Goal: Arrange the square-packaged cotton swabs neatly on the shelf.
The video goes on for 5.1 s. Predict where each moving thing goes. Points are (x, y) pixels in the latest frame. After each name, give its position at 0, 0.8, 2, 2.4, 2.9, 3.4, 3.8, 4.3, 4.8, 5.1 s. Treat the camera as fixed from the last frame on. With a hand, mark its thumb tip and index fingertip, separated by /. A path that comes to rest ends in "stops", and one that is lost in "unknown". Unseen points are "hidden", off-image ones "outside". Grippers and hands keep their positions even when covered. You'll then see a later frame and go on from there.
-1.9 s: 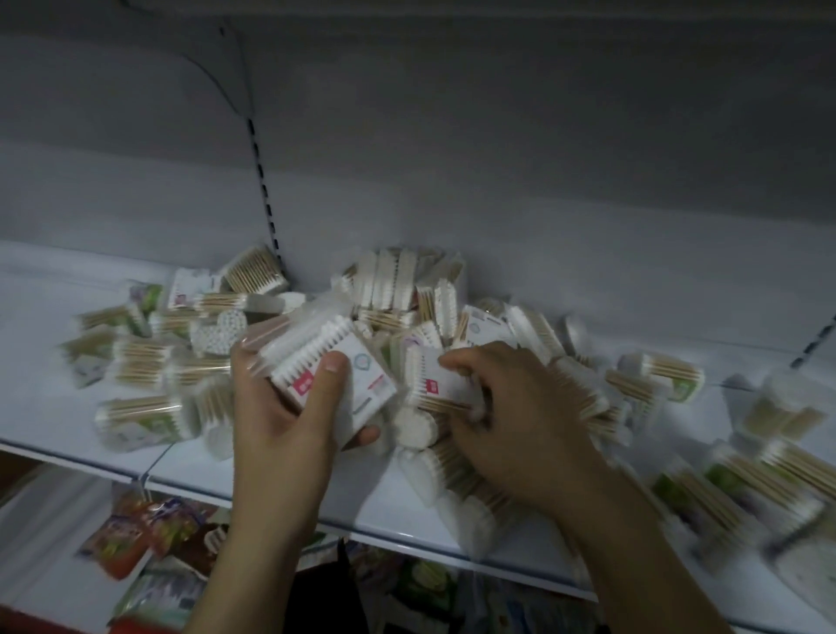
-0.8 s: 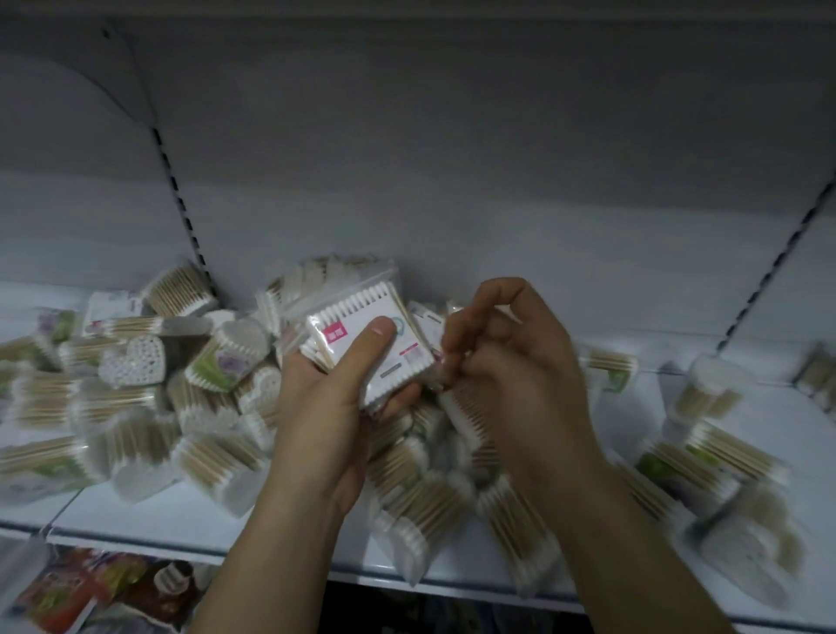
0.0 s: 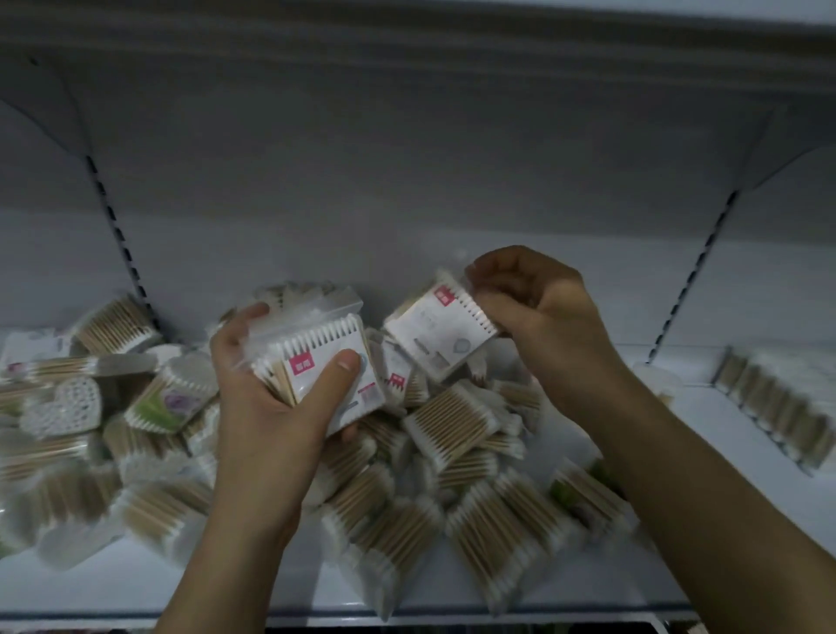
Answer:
square cotton swab pack with pink logo: (327, 373) hidden hidden hidden hidden hidden hidden outside outside outside
square cotton swab pack with pink logo: (440, 325) (363, 398) (498, 374) (785, 412) outside outside outside outside outside outside
square cotton swab pack with pink logo: hidden hidden (644, 380) outside outside outside outside hidden hidden hidden
left hand: (348, 355)/(281, 313) (363, 421)/(346, 356) (515, 399)/(450, 338) outside/(698, 356) outside/(785, 388) outside/(782, 428) outside/(794, 427) outside/(771, 435) outside/(775, 438) outside/(787, 443)
right hand: (480, 295)/(470, 280) (371, 322)/(356, 320) (648, 361)/(650, 337) outside outside outside outside outside outside outside

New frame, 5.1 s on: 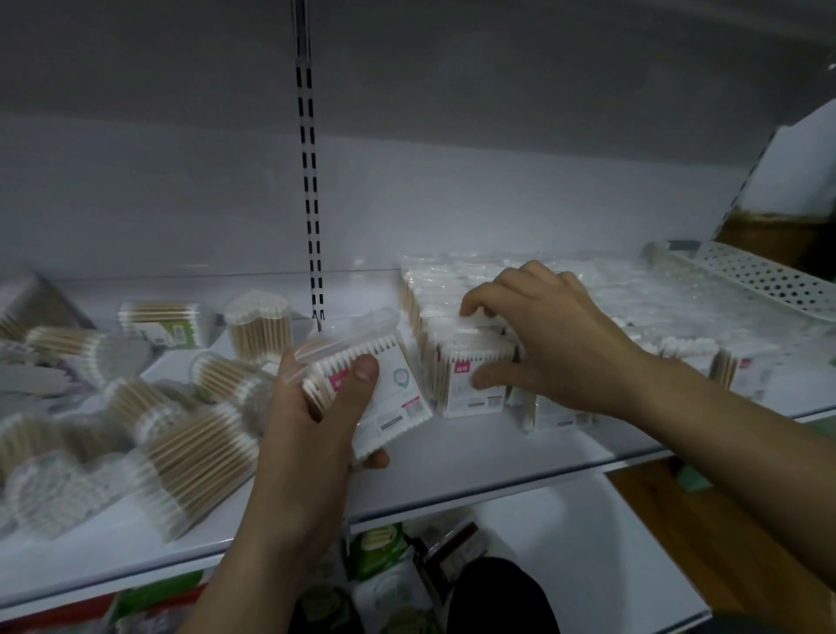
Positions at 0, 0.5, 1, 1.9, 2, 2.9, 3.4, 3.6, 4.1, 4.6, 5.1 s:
square cotton swab pack with pink logo: (370, 390) (424, 387) (478, 395) (482, 396) (482, 396) (482, 396) (482, 396) (482, 396) (482, 396) (482, 396) hidden
square cotton swab pack with pink logo: (474, 376) (483, 394) hidden hidden hidden hidden hidden hidden hidden hidden hidden
square cotton swab pack with pink logo: hidden hidden (364, 396) (393, 370) (394, 360) (367, 295) hidden hidden hidden hidden hidden
square cotton swab pack with pink logo: hidden hidden hidden (333, 386) (338, 378) (357, 379) (361, 371) (373, 309) (378, 300) (376, 305) hidden
left hand: (368, 362)/(358, 349) (358, 363)/(357, 356) (366, 389)/(348, 352) (395, 384)/(352, 335) (377, 364)/(340, 335) (337, 381)/(342, 351) (341, 365)/(342, 338) (338, 374)/(327, 340) (387, 434)/(398, 409) (377, 417)/(389, 378) outside
right hand: (463, 381)/(461, 316) (428, 384)/(434, 330) (472, 393)/(471, 348) (375, 347)/(359, 310) (377, 329)/(374, 308) (389, 261)/(385, 266) (351, 341)/(333, 317) (374, 290)/(355, 261) (380, 277)/(373, 266) (345, 287)/(333, 242) (35, 262)/outside

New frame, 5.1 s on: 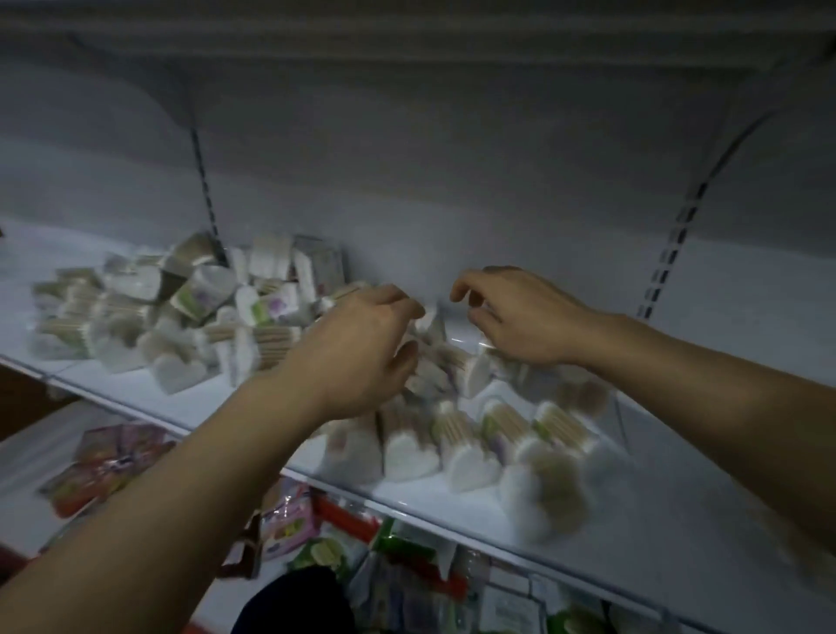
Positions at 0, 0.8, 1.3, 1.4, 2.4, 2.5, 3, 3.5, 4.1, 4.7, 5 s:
square cotton swab pack with pink logo: hidden (406, 279) (330, 270) (301, 265) (306, 266) (302, 263) (266, 257) hidden hidden hidden hidden
square cotton swab pack with pink logo: hidden hidden hidden (348, 285) (393, 244) (369, 243) (286, 277) (257, 268) (235, 270) hidden hidden
square cotton swab pack with pink logo: hidden hidden hidden hidden hidden hidden hidden (365, 287) (274, 258) (238, 268) (237, 252)
square cotton swab pack with pink logo: hidden hidden hidden hidden hidden hidden hidden hidden hidden (306, 271) (306, 250)
left hand: (409, 345)/(414, 316) (354, 286)/(357, 244) (332, 273)/(331, 254) (307, 263)/(305, 249) (309, 273)/(307, 249) (304, 263)/(304, 241) (299, 269)/(293, 254) (260, 253)/(247, 226) (237, 233)/(279, 259) (230, 246)/(221, 213) (233, 229)/(194, 186)
right hand: (478, 310)/(454, 298) (416, 274)/(413, 240) (420, 299)/(424, 273) (410, 307)/(411, 286) (442, 231)/(428, 214) (424, 209)/(404, 184) (338, 232)/(336, 225) (374, 279)/(368, 253) (315, 262)/(295, 250) (281, 303)/(299, 247) (298, 204)/(317, 255)

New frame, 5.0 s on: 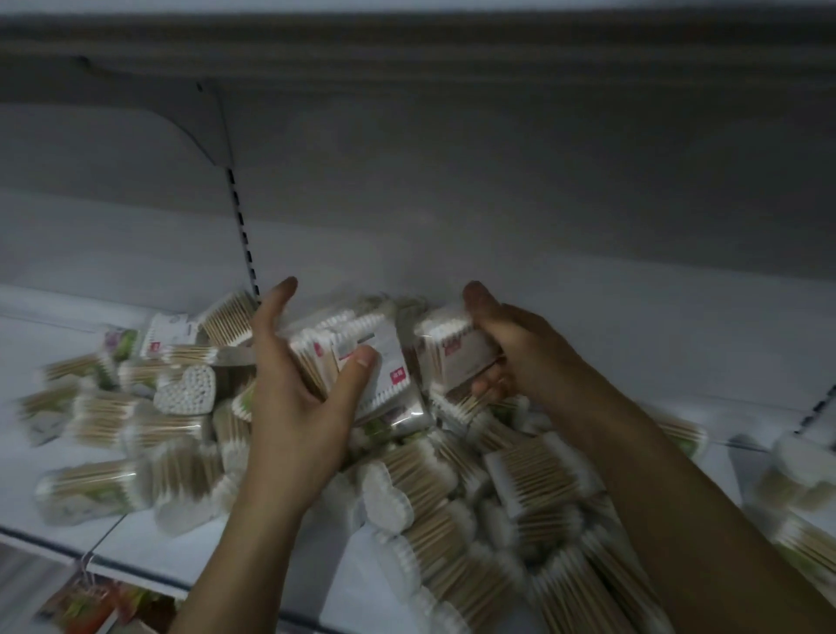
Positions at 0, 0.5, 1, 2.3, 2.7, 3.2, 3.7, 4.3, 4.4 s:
square cotton swab pack with pink logo: (375, 370) (388, 397) (401, 423) (374, 439) hidden hidden hidden hidden hidden
square cotton swab pack with pink logo: (457, 348) (427, 365) (372, 364) (280, 355) (361, 341) (823, 436) outside outside outside
square cotton swab pack with pink logo: hidden hidden (474, 374) (342, 374) (439, 366) outside outside outside outside
square cotton swab pack with pink logo: hidden hidden hidden (419, 335) (586, 337) outside outside outside outside
left hand: (370, 339)/(295, 275) (446, 383)/(358, 271) (376, 358)/(288, 289) (351, 379)/(350, 348) (453, 374)/(410, 312) outside outside outside outside
right hand: (461, 293)/(453, 342) (451, 299)/(434, 354) (468, 384)/(477, 331) (409, 373)/(425, 316) (544, 332)/(606, 272) outside outside outside outside

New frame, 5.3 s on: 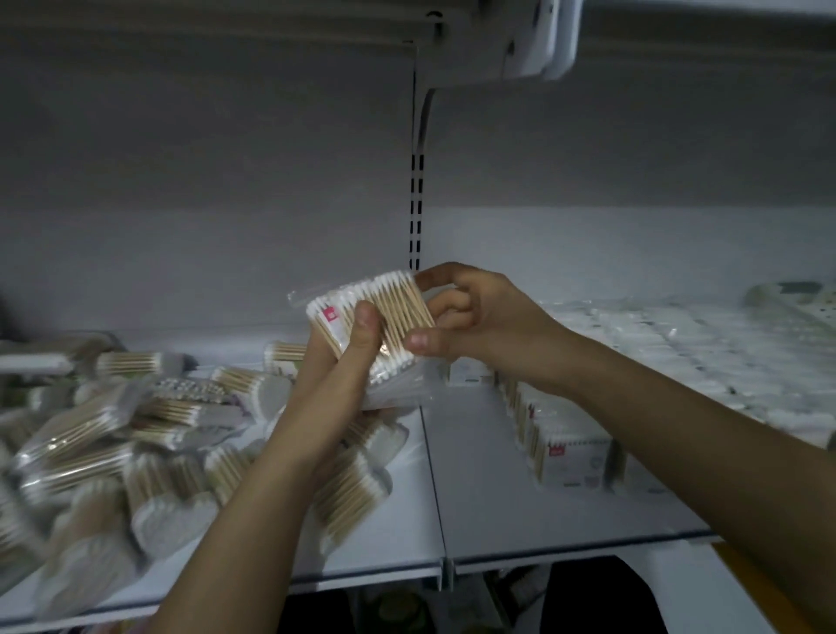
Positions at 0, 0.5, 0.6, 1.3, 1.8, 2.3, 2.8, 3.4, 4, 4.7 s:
square cotton swab pack with pink logo: hidden (400, 387) (385, 383) (396, 373) (409, 368) (429, 393) (375, 353) (377, 352) (384, 348) (496, 332)
square cotton swab pack with pink logo: (329, 318) (363, 336) (343, 332) (368, 318) (389, 315) (437, 327) (475, 372) (473, 380) stops
square cotton swab pack with pink logo: (392, 327) (447, 312) (466, 292) (468, 367) (469, 362) (487, 367) hidden hidden hidden hidden
left hand: (366, 293)/(397, 298) (371, 309)/(397, 325) (355, 307)/(373, 319) (378, 295)/(394, 306) (395, 297)/(410, 308) (449, 305)/(442, 313) (373, 336)/(367, 323) (367, 336)/(367, 318) (379, 330)/(360, 313) (360, 376)/(346, 344)
right hand: (407, 345)/(409, 288) (461, 353)/(451, 300) (478, 311)/(480, 298) (481, 362)/(478, 337) (483, 356)/(474, 331) (429, 306)/(416, 286) (474, 369)/(465, 340) (489, 374)/(478, 354) (455, 345)/(461, 318) (518, 331)/(513, 283)

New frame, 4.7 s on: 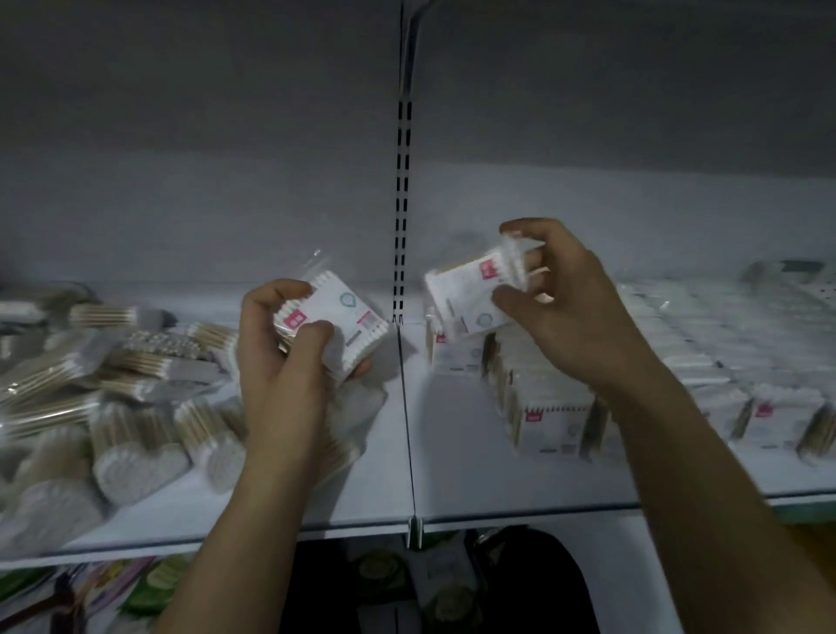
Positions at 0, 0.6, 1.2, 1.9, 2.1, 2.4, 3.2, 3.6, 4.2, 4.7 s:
square cotton swab pack with pink logo: hidden hidden hidden (361, 361) (382, 378) (395, 387) (412, 400) (453, 389) (459, 394) (465, 401)
square cotton swab pack with pink logo: (333, 323) (337, 328) (342, 329) (482, 343) (468, 369) (461, 377) (470, 381) hidden hidden hidden
square cotton swab pack with pink logo: (475, 290) (455, 357) (459, 369) (459, 369) hidden hidden hidden hidden hidden hidden
left hand: (330, 329)/(316, 295) (341, 344)/(323, 297) (349, 341)/(312, 281) (366, 366)/(324, 311) (378, 388)/(346, 332) (388, 399)/(358, 342) (402, 407)/(367, 338) (426, 407)/(403, 344) (435, 423)/(436, 360) (418, 412)/(411, 345)
right hand: (499, 291)/(497, 240) (460, 340)/(442, 317) (438, 329)/(441, 300) (486, 337)/(506, 292) (472, 364)/(471, 327) (458, 363)/(460, 335) (451, 311)/(442, 311) (459, 384)/(450, 343) (460, 385)/(458, 348) (481, 287)/(460, 278)

